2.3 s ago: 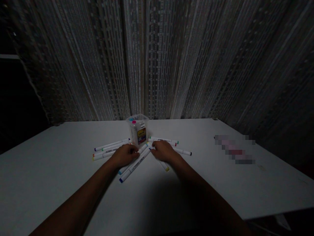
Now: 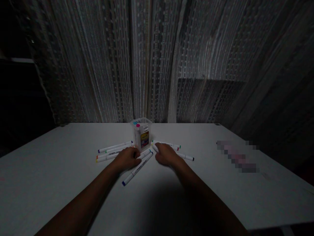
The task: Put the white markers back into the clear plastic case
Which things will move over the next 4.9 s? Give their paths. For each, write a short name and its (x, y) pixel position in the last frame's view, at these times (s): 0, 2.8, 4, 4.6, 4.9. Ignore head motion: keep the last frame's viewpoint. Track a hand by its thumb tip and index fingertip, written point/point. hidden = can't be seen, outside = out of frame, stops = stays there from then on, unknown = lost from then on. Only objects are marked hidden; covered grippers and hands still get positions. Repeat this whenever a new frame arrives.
white marker with yellow caps: (159, 154) (133, 137) stops
left hand: (139, 160)/(136, 159) (137, 159)/(135, 139) unknown
right hand: (158, 153)/(155, 148) (163, 147)/(165, 140) (160, 149)/(160, 148) stops

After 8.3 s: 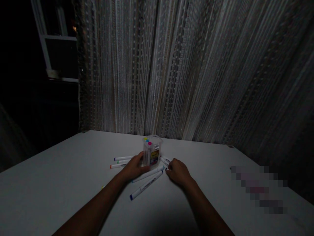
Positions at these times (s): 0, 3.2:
right hand: (169, 170)/(169, 169) (172, 160)/(172, 155)

